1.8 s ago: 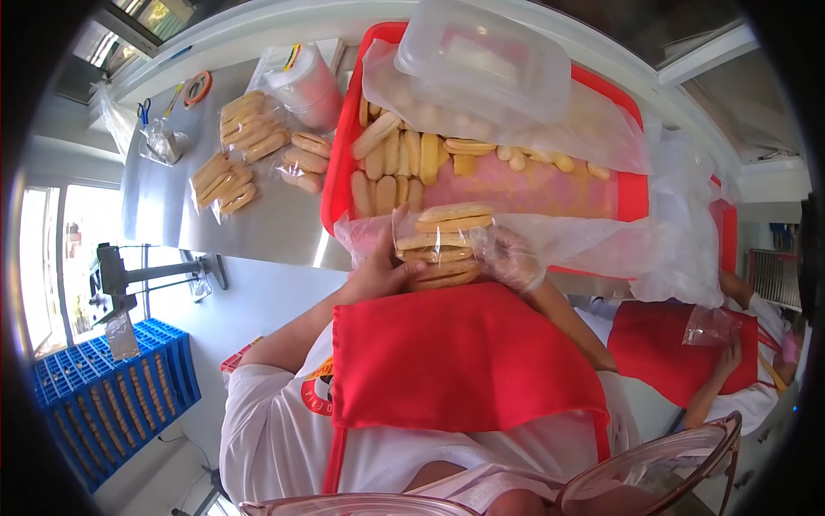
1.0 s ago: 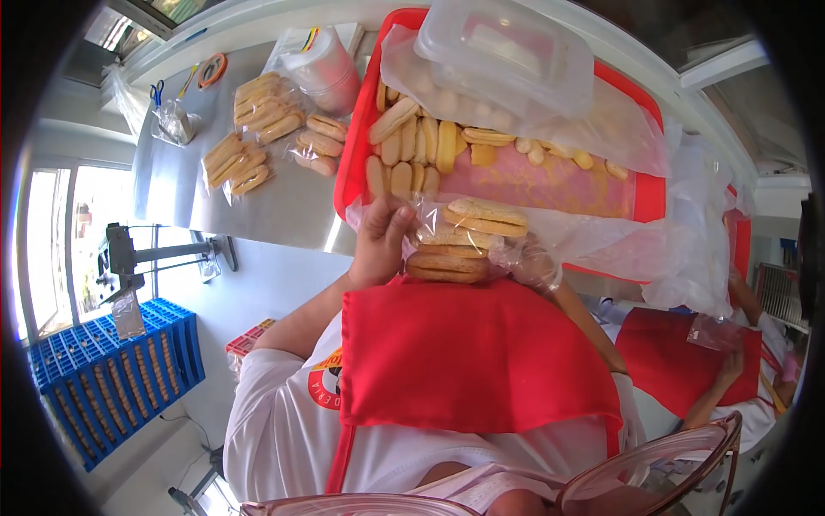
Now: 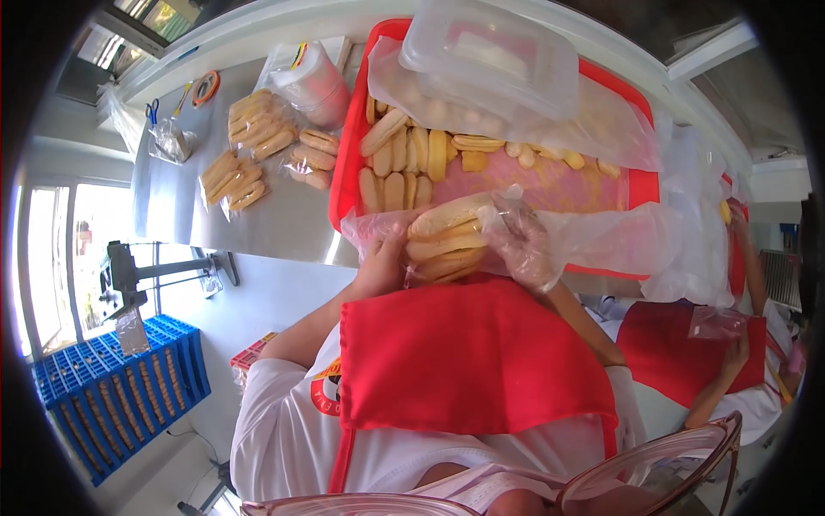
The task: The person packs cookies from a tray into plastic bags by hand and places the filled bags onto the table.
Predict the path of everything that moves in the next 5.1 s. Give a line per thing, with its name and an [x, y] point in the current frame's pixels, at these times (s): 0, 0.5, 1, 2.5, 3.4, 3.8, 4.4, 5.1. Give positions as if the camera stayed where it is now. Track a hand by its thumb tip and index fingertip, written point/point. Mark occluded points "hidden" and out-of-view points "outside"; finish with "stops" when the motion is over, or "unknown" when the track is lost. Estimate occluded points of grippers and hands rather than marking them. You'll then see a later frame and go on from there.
clear bag filled with cookies: [449, 239] [417, 228] [409, 242] [251, 186] [312, 150] [313, 143] [312, 150] [312, 150]
left hand: [406, 222]/[429, 214] [432, 148]/[442, 160] [423, 145]/[431, 153] [235, 195]/[232, 178] [290, 157]/[260, 163] [332, 162]/[310, 141] [309, 69]/[313, 65] [355, 153]/[348, 162]
right hand: [490, 229]/[485, 208] [444, 187]/[446, 187] [416, 196]/[420, 197] [480, 163]/[485, 148] [474, 186]/[477, 186] [469, 190]/[474, 191] [471, 191]/[474, 191] [479, 165]/[489, 164]

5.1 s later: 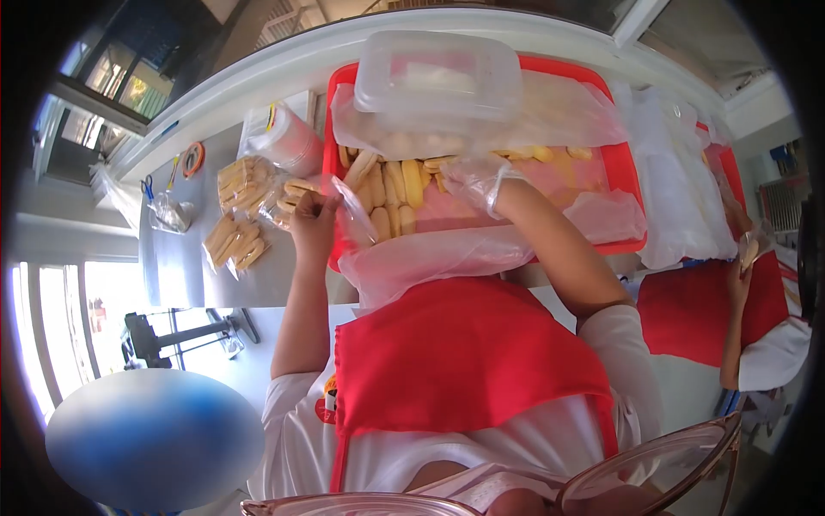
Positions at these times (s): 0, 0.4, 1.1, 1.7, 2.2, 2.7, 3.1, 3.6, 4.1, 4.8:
clear plastic bag: [352, 210] [212, 203] [227, 214] [323, 175] [372, 193] [369, 187] [370, 187] [371, 188] [371, 186] [439, 192]
handful of ladyfinger cookies: hidden hidden hidden hidden hidden hidden hidden hidden [501, 182] [479, 174]
left hand: [334, 197]/[330, 207] [177, 237]/[181, 229] [207, 216]/[209, 210] [335, 210]/[338, 205] [366, 222]/[368, 219] [360, 221]/[362, 215] [361, 219]/[365, 214] [362, 219]/[364, 214] [345, 211]/[347, 211] [433, 189]/[429, 193]
right hand: [446, 183]/[455, 180] [404, 201]/[405, 183] [389, 238]/[389, 237] [495, 196]/[485, 168] [499, 211]/[483, 186] [505, 212]/[486, 196] [505, 216]/[487, 198] [492, 210]/[475, 198] [507, 196]/[506, 176] [498, 194]/[503, 171]

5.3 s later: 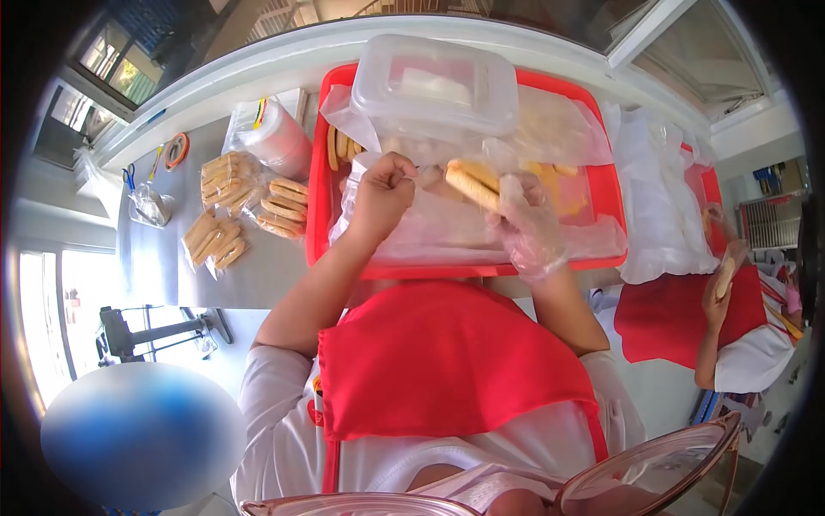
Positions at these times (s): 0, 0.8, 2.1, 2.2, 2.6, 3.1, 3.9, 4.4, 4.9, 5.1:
clear plastic bag: [432, 187] [420, 184] [391, 174] [391, 167] [370, 210] [358, 216] [340, 203] [342, 204] [335, 198] [333, 197]
handful of ladyfinger cookies: [474, 184] hidden [377, 180] [373, 177] [332, 210] [340, 229] [324, 220] stops
handful of ladyfinger cookies: hidden hidden hidden hidden hidden hidden [467, 235] [477, 225] [481, 225] [484, 224]
left hand: [411, 183]/[412, 175] [483, 237]/[490, 213] [393, 172]/[378, 149] [399, 176]/[391, 156] [325, 195]/[353, 177] [333, 219]/[360, 211] [313, 210]/[343, 193] [316, 211]/[345, 196] [308, 212]/[342, 193] [306, 211]/[342, 195]
right hand: [503, 200]/[499, 182] [471, 257]/[459, 234] [405, 214]/[398, 187] [404, 199]/[399, 181] [404, 247]/[393, 239] [477, 231]/[462, 201] [468, 244]/[449, 226] [488, 241]/[471, 227] [494, 242]/[488, 227] [493, 240]/[482, 223]

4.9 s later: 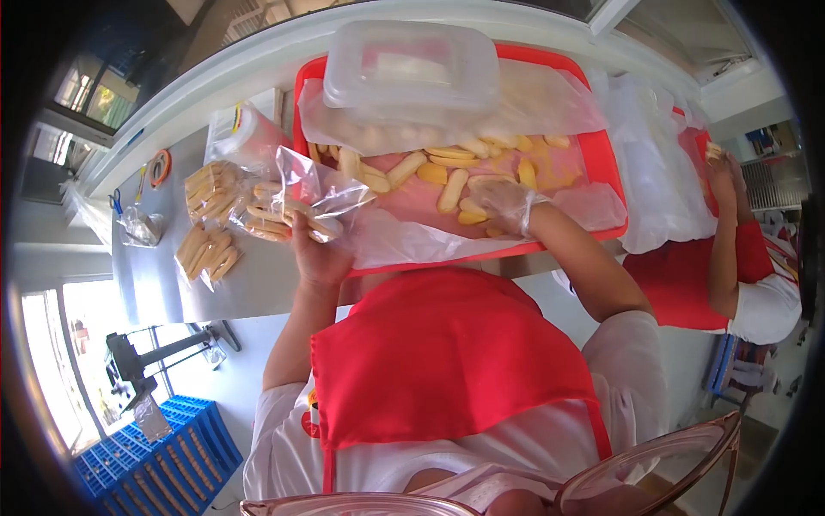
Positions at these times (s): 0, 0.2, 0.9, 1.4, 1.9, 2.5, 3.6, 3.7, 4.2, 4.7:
clear plastic bag: [318, 196] [317, 195] [332, 175] [365, 174] [393, 206] [303, 221] [294, 254] [300, 254] [309, 257] [316, 259]
handful of ladyfinger cookies: [309, 219] [310, 221] [325, 200] [353, 196] [393, 232] [333, 239] [310, 266] [316, 267] [322, 268] [326, 268]
handful of ladyfinger cookies: [474, 206] [477, 205] [387, 175] [372, 169] [392, 199] [297, 224] [280, 246] [286, 245] [294, 248] [297, 248]
handful of ladyfinger cookies: hidden hidden hidden hidden hidden hidden [404, 160] [438, 159] [468, 174] [479, 168]
left hand: [293, 213]/[326, 190] [291, 213]/[326, 191] [322, 188]/[338, 155] [355, 184]/[371, 160] [305, 230]/[361, 179] [277, 245]/[298, 203] [267, 247]/[291, 221] [268, 244]/[291, 220] [277, 233]/[296, 216] [280, 241]/[305, 227]
right hand: [489, 223]/[481, 208] [488, 220]/[474, 204] [397, 214]/[399, 170] [421, 192]/[409, 151] [429, 211]/[413, 184] [488, 182]/[474, 168] [406, 178]/[404, 160] [445, 183]/[434, 163] [479, 190]/[475, 171] [477, 174]/[476, 166]

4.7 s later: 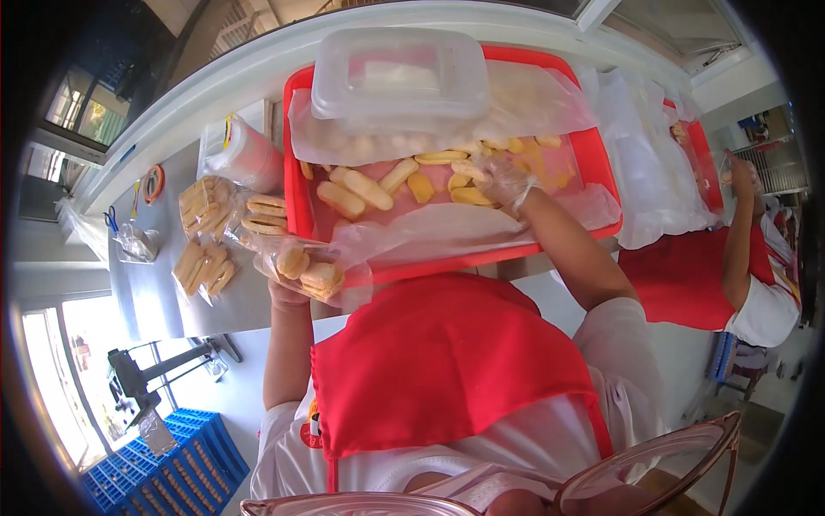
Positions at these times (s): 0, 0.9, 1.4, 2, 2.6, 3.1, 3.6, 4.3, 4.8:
clear plastic bag: [312, 272] [354, 212] [382, 219] [356, 206] [393, 219] [394, 200] [392, 206] [387, 247] [405, 226]
handful of ladyfinger cookies: [470, 173] [457, 159] [438, 199] [447, 190] [437, 193] [412, 161] [406, 168] [384, 216] [374, 211]
left hand: [276, 256]/[299, 241] [314, 229]/[327, 204] [333, 228]/[348, 215] [275, 211]/[295, 191] [308, 210]/[331, 194] [298, 206]/[332, 177] [300, 199]/[324, 176] [366, 238]/[388, 203] [380, 186]/[378, 172]
right hand: [468, 179]/[468, 171] [483, 184]/[480, 156] [474, 209]/[463, 180] [478, 222]/[481, 192] [471, 211]/[477, 170] [465, 151]/[472, 135] [454, 157]/[461, 147] [404, 204]/[415, 187] [367, 171]/[365, 157]

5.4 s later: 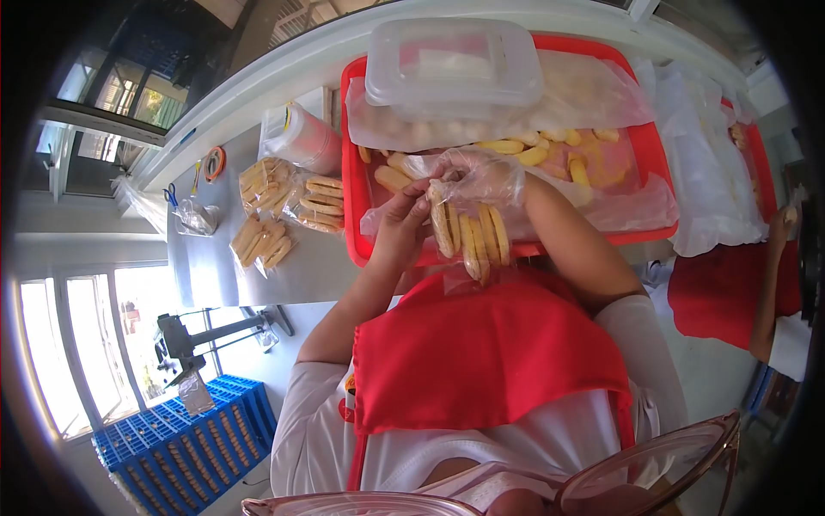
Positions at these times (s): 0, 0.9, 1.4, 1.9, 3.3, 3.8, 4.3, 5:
clear plastic bag: [468, 232] [489, 242] [468, 237] [471, 245] [490, 263] [493, 253] [478, 251] [470, 233]
handful of ladyfinger cookies: [443, 223] [466, 235] [445, 238] [448, 247] [488, 255] [503, 234] [476, 228] [461, 216]
left hand: [425, 201]/[429, 182] [444, 216]/[441, 212] [434, 171]/[432, 170] [452, 197]/[448, 170] [463, 288]/[438, 213] [425, 228]/[433, 219] [453, 240]/[431, 206] [432, 238]/[439, 205]
right hand: [442, 192]/[438, 185] [454, 201]/[453, 195] [459, 212]/[448, 192] [462, 215]/[453, 201] [517, 272]/[519, 240] [528, 250]/[545, 232] [517, 233]/[516, 213] [505, 203]/[499, 194]

